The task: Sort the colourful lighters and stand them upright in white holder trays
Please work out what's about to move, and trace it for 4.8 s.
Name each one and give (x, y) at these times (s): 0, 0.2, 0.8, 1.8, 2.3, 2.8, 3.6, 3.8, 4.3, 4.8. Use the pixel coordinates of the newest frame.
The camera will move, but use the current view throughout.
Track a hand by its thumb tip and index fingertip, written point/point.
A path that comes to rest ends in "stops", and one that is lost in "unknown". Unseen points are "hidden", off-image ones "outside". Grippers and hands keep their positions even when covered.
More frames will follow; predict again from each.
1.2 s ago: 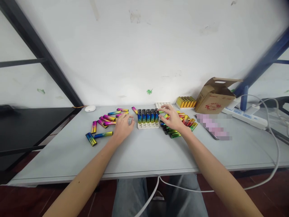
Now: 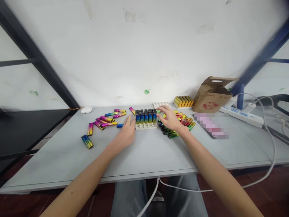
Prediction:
blue and yellow gradient lighter: (124, 125) (125, 125) (130, 118) (163, 110) (164, 110) (160, 112) (162, 117) (162, 117) (161, 117) (161, 114)
left hand: (132, 129)/(136, 121) (128, 127)/(129, 125) (133, 119)/(132, 111) (129, 118)/(132, 115) (129, 117)/(132, 118) (129, 118)/(132, 121) stops
right hand: (158, 114)/(155, 111) (158, 114)/(155, 111) (157, 116)/(152, 113) (160, 114)/(160, 112) (164, 104)/(160, 108) (159, 108)/(155, 108) (161, 110)/(163, 118) (160, 111)/(163, 117) (159, 111)/(162, 118) (161, 108)/(158, 113)

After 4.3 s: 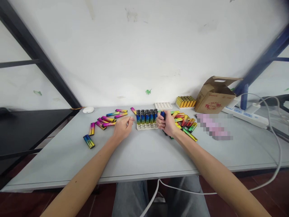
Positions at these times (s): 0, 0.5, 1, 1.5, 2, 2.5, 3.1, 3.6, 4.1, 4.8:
blue and yellow gradient lighter: (163, 118) (162, 115) (144, 121) (139, 121) stops
blue and yellow gradient lighter: hidden hidden hidden hidden hidden hidden (164, 124) (166, 113) (171, 112) (167, 113)
right hand: (161, 111)/(164, 118) (163, 108)/(160, 113) (144, 123)/(141, 121) (140, 124)/(138, 116) (142, 121)/(139, 113) (166, 115)/(164, 114) (163, 126)/(161, 126) (164, 109)/(165, 109) (165, 106)/(163, 107) (166, 104)/(162, 110)

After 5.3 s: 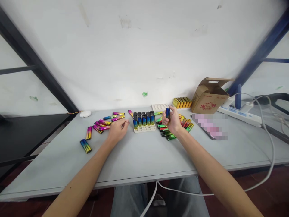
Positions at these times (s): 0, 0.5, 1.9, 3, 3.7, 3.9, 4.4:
blue and yellow gradient lighter: (168, 115) (166, 117) (158, 118) (140, 124) stops
right hand: (171, 104)/(167, 115) (165, 109)/(166, 117) (158, 110)/(153, 115) (140, 126)/(136, 121) (162, 110)/(159, 110) (166, 106)/(163, 110) (170, 103)/(177, 115)

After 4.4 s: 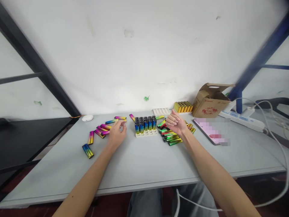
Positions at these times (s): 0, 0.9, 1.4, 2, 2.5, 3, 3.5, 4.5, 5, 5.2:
blue and yellow gradient lighter: (88, 151) (88, 151) (88, 151) (89, 151) (107, 133) (124, 117) (133, 124) (168, 117) (170, 119) (170, 120)
left hand: (125, 125)/(127, 122) (118, 128)/(114, 125) (130, 132)/(129, 127) (99, 146)/(93, 137) unknown
right hand: (172, 109)/(180, 121) (170, 121)/(167, 118) (168, 121)/(167, 118) (167, 121)/(166, 119) (168, 114)/(166, 116) (175, 107)/(168, 114) (167, 111)/(164, 115) (167, 112)/(167, 111) (171, 110)/(171, 120) (170, 111)/(172, 120)

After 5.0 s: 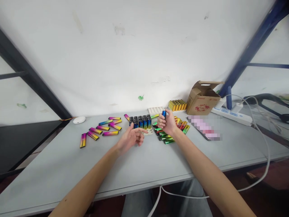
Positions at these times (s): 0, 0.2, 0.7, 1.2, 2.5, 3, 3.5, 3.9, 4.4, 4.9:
blue and yellow gradient lighter: (164, 118) (164, 118) (163, 119) (160, 118) (142, 127) stops
left hand: (133, 122)/(147, 134) (130, 121)/(146, 133) (132, 122)/(148, 135) (133, 122)/(148, 134) (138, 132)/(132, 119) (136, 130)/(131, 122) (136, 131)/(130, 122) (137, 132)/(131, 125) (136, 132)/(131, 129) (136, 132)/(131, 129)
right hand: (164, 108)/(165, 118) (164, 109)/(166, 118) (162, 112)/(164, 118) (160, 109)/(157, 117) (143, 130)/(141, 126) (146, 124)/(144, 117) (165, 115)/(163, 112) (165, 118)/(164, 117) (164, 119)/(163, 117) (166, 117)/(165, 113)

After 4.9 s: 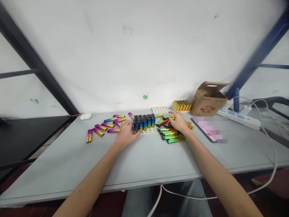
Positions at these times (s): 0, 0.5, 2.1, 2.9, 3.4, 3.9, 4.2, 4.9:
blue and yellow gradient lighter: (110, 120) (110, 120) (110, 120) (137, 123) (152, 126) (170, 117) (167, 120) (167, 119)
left hand: (140, 130)/(135, 127) (140, 130)/(136, 127) (110, 122)/(107, 122) (136, 124)/(134, 123) (140, 134)/(138, 123) (131, 125)/(133, 126) stops
right hand: (170, 116)/(168, 113) (182, 111)/(177, 112) (168, 121)/(165, 119) (144, 132)/(141, 123) (149, 132)/(146, 128) (170, 108)/(171, 120) (165, 112)/(168, 122) (165, 113)/(167, 120)

